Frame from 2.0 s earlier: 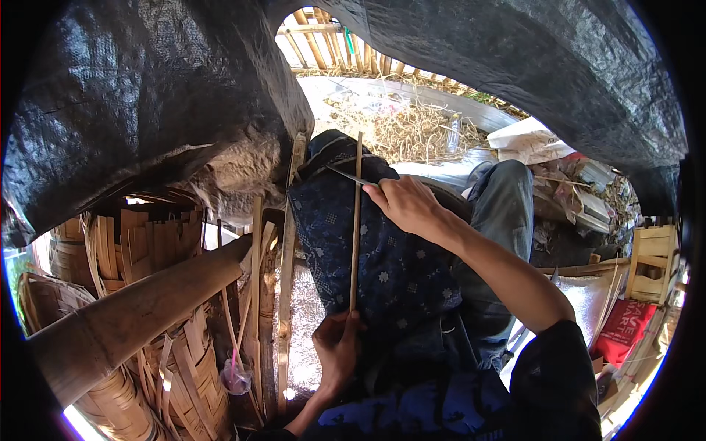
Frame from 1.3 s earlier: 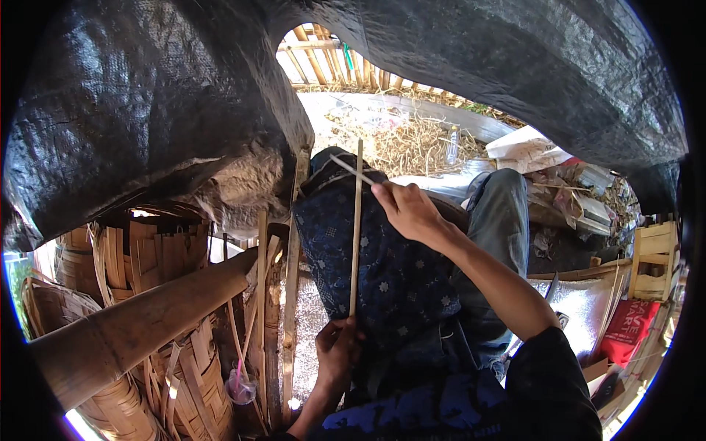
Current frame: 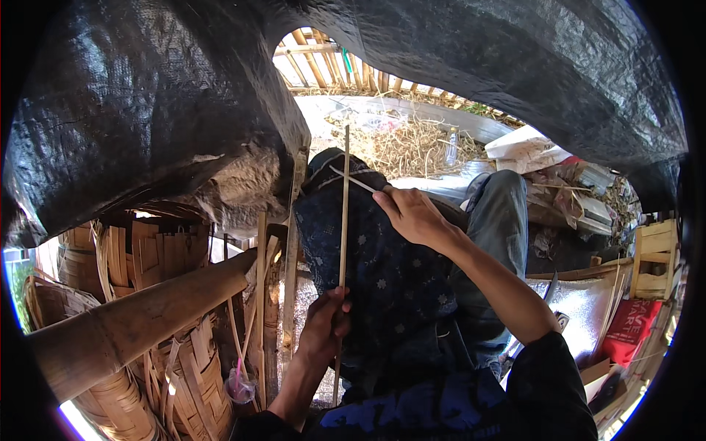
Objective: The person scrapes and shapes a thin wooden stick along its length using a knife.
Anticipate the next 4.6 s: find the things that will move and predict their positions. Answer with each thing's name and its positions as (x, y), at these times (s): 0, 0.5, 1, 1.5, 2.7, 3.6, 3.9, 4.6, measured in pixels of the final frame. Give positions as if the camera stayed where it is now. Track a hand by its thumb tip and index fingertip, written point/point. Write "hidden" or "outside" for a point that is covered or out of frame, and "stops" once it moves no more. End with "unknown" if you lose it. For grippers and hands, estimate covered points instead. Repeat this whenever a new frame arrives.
knife with green handle: (373, 191) (359, 194) (371, 138) (373, 241) (380, 232) (388, 173) (380, 196) (385, 153)
left hand: (338, 292)/(346, 292) (335, 306)/(348, 306) (338, 306)/(348, 306) (350, 290)/(356, 296) (350, 296)/(359, 307) (350, 301)/(358, 312) (352, 305)/(355, 310) (346, 301)/(353, 308)
right hand: (378, 196)/(388, 203) (361, 204)/(377, 206) (370, 140)/(381, 153) (377, 248)/(395, 247) (385, 238)/(402, 242) (388, 177)/(396, 186) (380, 202)/(399, 208) (394, 153)/(393, 163)

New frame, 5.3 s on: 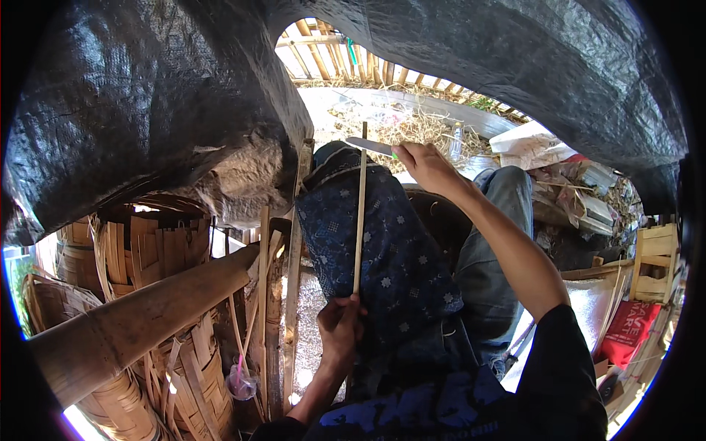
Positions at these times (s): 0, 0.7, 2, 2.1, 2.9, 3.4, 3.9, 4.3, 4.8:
knife with green handle: (389, 150) (393, 201) (397, 164) (397, 163) (384, 186) (383, 191) (379, 194) (383, 173) (382, 136)
right hand: (397, 148)/(406, 159) (401, 202)/(409, 205) (399, 160)/(413, 172) (401, 160)/(415, 172) (387, 184)/(401, 198) (390, 185)/(401, 194) (389, 185)/(401, 193) (391, 170)/(402, 177) (386, 144)/(399, 156)

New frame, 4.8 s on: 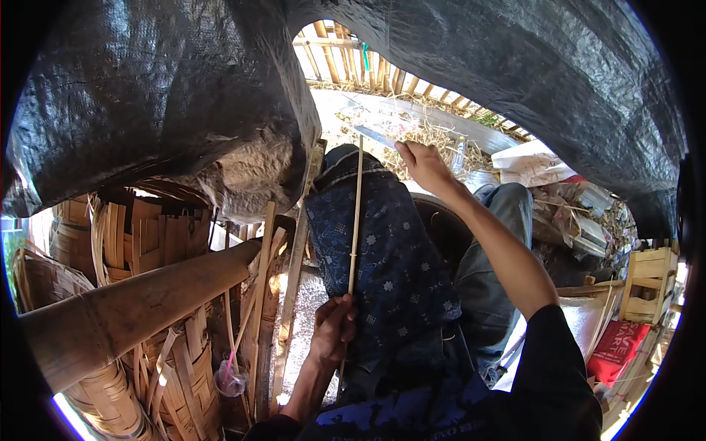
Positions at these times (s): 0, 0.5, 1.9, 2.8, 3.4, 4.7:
knife with green handle: (392, 143) (378, 173) (380, 212) (397, 160) (391, 167) (389, 160)
right hand: (395, 151)/(406, 164) (384, 173)/(399, 187) (388, 204)/(400, 213) (405, 154)/(418, 170) (398, 169)/(410, 181) (397, 161)/(408, 170)

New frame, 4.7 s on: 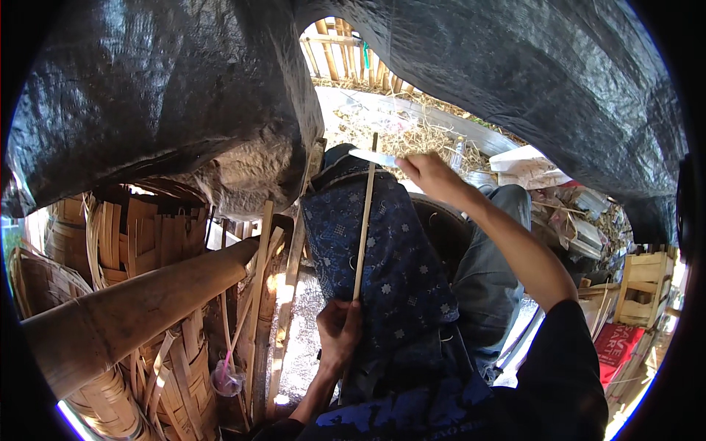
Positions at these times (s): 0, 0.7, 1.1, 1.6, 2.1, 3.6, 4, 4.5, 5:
knife with green handle: (393, 161) (400, 147) (397, 153) (397, 152) (396, 146) (402, 183) (390, 173) (399, 185) (391, 198)
right hand: (401, 162)/(411, 171) (405, 150)/(416, 161) (404, 155)/(413, 167) (402, 158)/(410, 168) (402, 157)/(411, 167) (404, 183)/(412, 189) (397, 169)/(407, 181) (401, 182)/(410, 192) (393, 191)/(404, 204)

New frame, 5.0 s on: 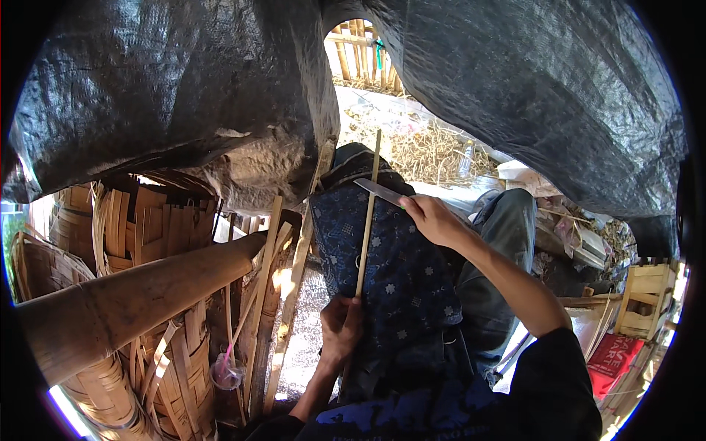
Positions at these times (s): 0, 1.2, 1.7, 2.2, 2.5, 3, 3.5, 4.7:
knife with green handle: (399, 200) (408, 150) (403, 151) (409, 134) (403, 189) (396, 204) (405, 173) (396, 196)
right hand: (402, 194)/(412, 207) (408, 156)/(416, 170) (407, 156)/(416, 171) (410, 143)/(422, 151) (408, 196)/(418, 196) (409, 213)/(411, 202) (410, 177)/(418, 176) (395, 200)/(410, 208)

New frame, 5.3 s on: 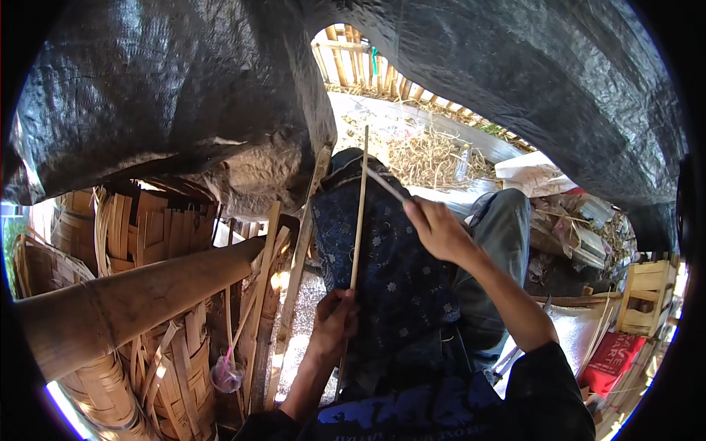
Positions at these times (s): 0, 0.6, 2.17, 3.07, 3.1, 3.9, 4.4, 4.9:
thin wooden stick: (356, 256) (358, 263) (309, 258) (335, 257) (334, 257) (375, 244) (358, 254) (361, 273)
knife with green handle: (404, 201) (386, 204) (404, 210) (373, 196) (372, 204) (376, 214) (398, 232) (389, 230)
left hand: (350, 292)/(353, 298) (355, 297)/(355, 303) (310, 298)/(324, 297) (333, 285)/(347, 285) (332, 284)/(346, 284) (370, 278)/(380, 278) (351, 283)/(364, 293) (356, 293)/(366, 300)
right hand: (408, 206)/(411, 204) (384, 212)/(402, 216) (409, 225)/(415, 223) (392, 183)/(382, 202) (385, 193)/(378, 213) (382, 214)/(373, 233) (403, 239)/(412, 227) (387, 238)/(406, 239)

